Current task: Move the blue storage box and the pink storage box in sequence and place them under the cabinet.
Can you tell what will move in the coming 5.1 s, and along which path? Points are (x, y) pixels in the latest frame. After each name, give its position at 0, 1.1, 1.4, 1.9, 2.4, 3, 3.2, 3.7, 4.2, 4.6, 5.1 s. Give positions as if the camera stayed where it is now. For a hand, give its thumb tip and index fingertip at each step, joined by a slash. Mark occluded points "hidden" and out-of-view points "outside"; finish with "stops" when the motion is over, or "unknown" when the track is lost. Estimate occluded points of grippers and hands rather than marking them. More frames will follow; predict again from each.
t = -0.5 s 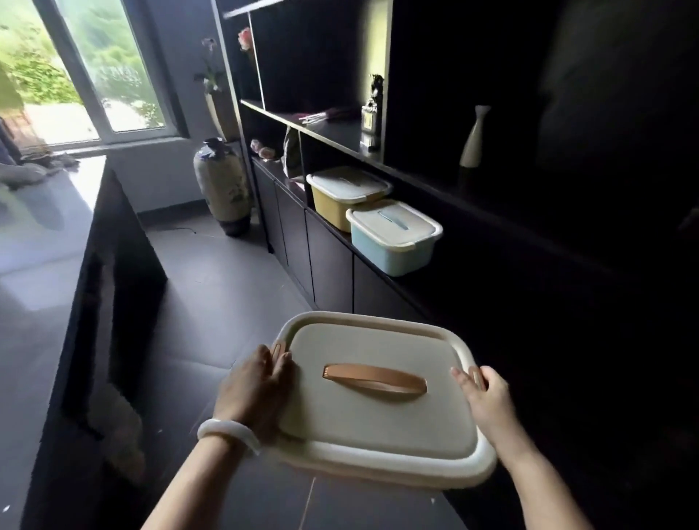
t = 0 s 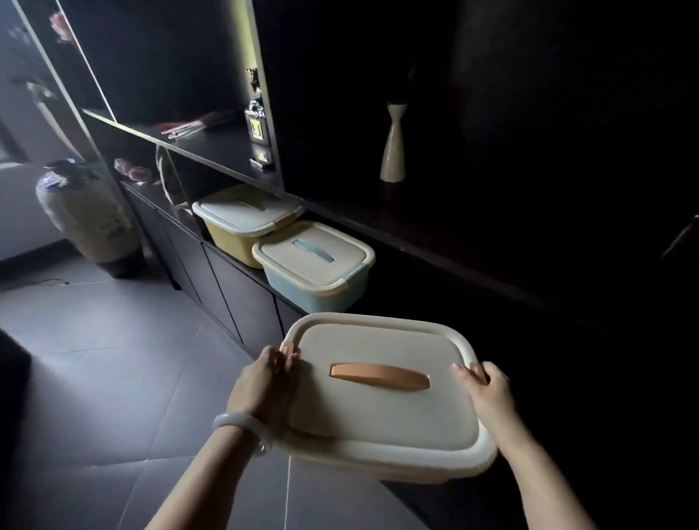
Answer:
pink storage box with white lid: (380, 390) (415, 332) (410, 326) (407, 324) (409, 318) stops
left hand: (293, 348)/(281, 366) (362, 306)/(348, 307) (356, 347)/(346, 302) (359, 338)/(338, 293) (361, 331)/(357, 291) stops
right hand: (455, 368)/(478, 383) (488, 340)/(499, 357) (485, 336)/(494, 354) (476, 355)/(496, 367) (479, 343)/(501, 354) stops

